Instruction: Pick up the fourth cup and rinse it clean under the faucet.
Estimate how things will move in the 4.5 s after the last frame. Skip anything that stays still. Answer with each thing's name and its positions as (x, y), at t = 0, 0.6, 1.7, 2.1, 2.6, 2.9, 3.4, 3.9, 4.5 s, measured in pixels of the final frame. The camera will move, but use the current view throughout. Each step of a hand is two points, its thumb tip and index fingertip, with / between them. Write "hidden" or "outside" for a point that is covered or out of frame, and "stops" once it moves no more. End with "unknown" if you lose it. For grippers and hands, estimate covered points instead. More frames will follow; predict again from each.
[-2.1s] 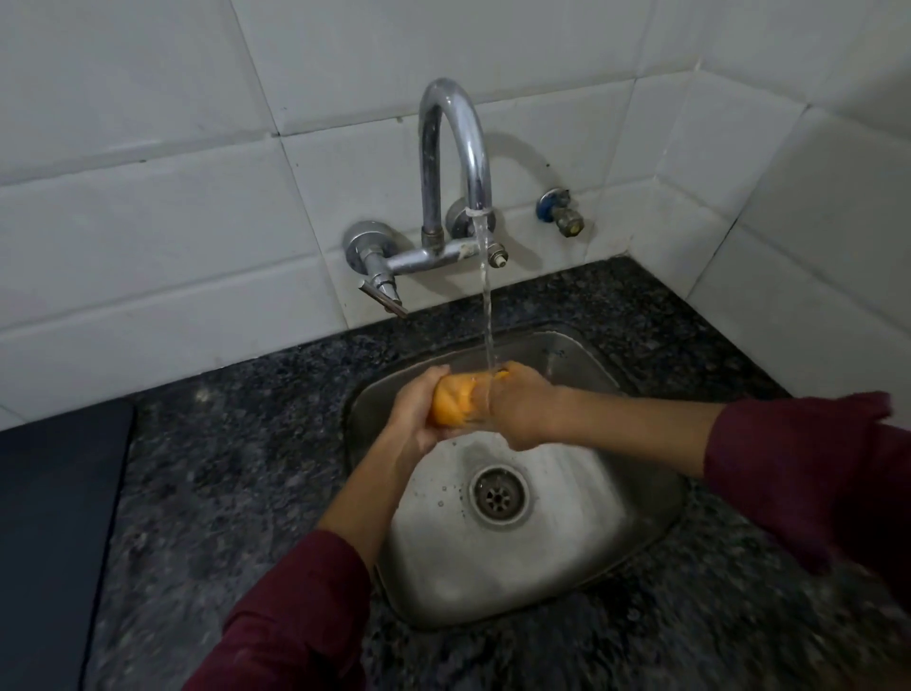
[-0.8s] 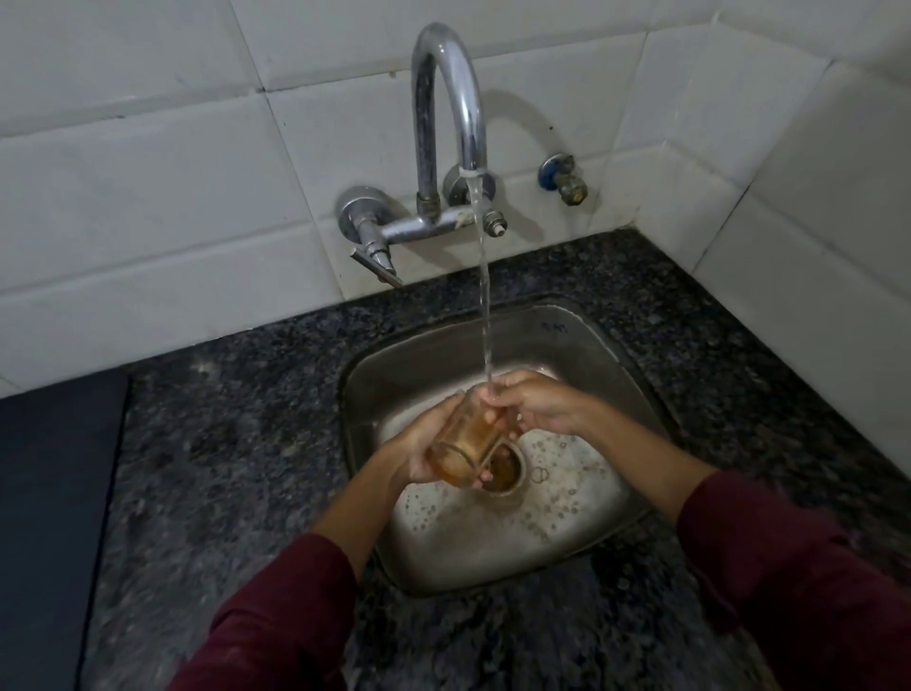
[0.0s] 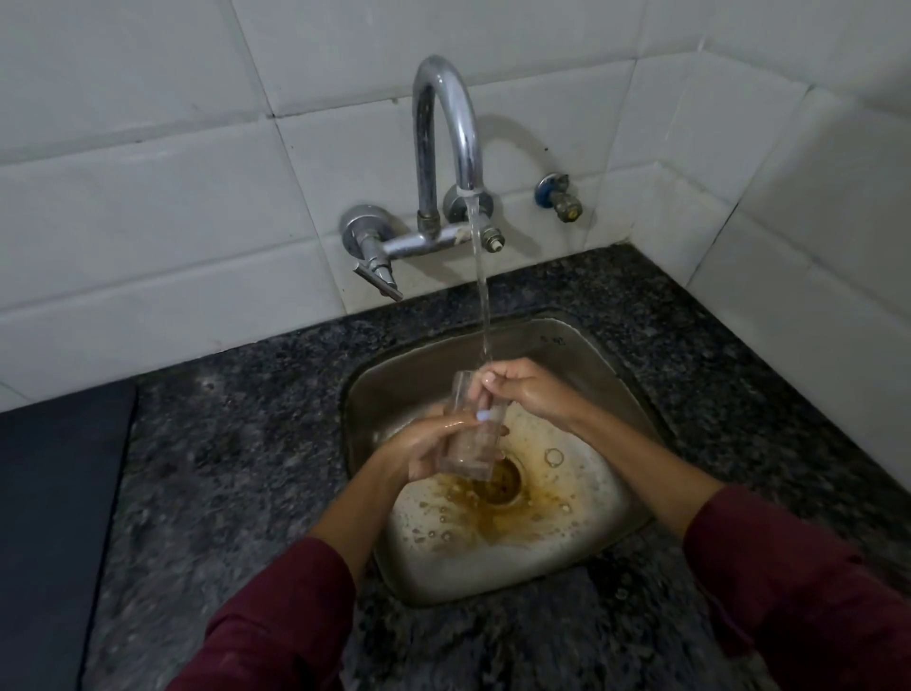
clear drinking glass: (471, 426) (479, 397) (467, 404) (475, 401) (471, 400) (466, 421) (473, 453) (483, 394) (478, 382)
left hand: (493, 418)/(499, 409) (514, 415)/(483, 368) (506, 395)/(494, 375) (517, 399)/(478, 361) (502, 396)/(470, 364) (507, 406)/(472, 371) (518, 409)/(498, 429) (446, 333)/(473, 352) (432, 309)/(448, 349)
right hand: (477, 376)/(472, 398) (488, 367)/(480, 384) (482, 355)/(479, 377) (480, 365)/(473, 376) (489, 366)/(479, 375) (479, 370)/(475, 381) (484, 392)/(475, 397) (458, 416)/(500, 335) (456, 413)/(455, 349)

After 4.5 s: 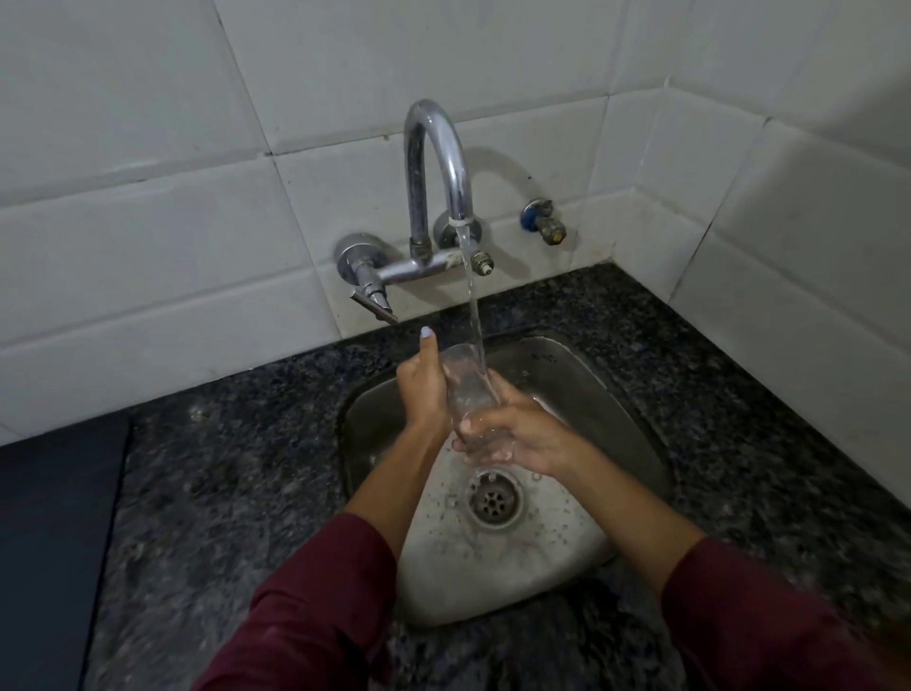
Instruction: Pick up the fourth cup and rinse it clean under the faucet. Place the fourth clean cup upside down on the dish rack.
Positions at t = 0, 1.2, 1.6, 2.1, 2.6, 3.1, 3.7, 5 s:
clear drinking glass: (474, 400) (480, 393) (488, 399) (490, 410) (487, 420) (501, 434) (537, 391) (127, 462)
chrome faucet lever handle: (376, 306) (376, 306) (376, 306) (376, 306) (376, 306) (376, 306) (379, 303) (330, 329)
left hand: (427, 331)/(444, 370) (453, 367)/(490, 378) (503, 365)/(515, 387) (509, 452)/(495, 388) (504, 433)/(471, 377) (490, 407)/(512, 424) (396, 297)/(364, 305) (13, 571)/(23, 550)
right hand: (454, 432)/(450, 369) (465, 404)/(471, 363) (508, 429)/(496, 375) (514, 443)/(513, 397) (475, 441)/(487, 379) (494, 478)/(507, 405) (531, 407)/(539, 360) (96, 494)/(126, 416)

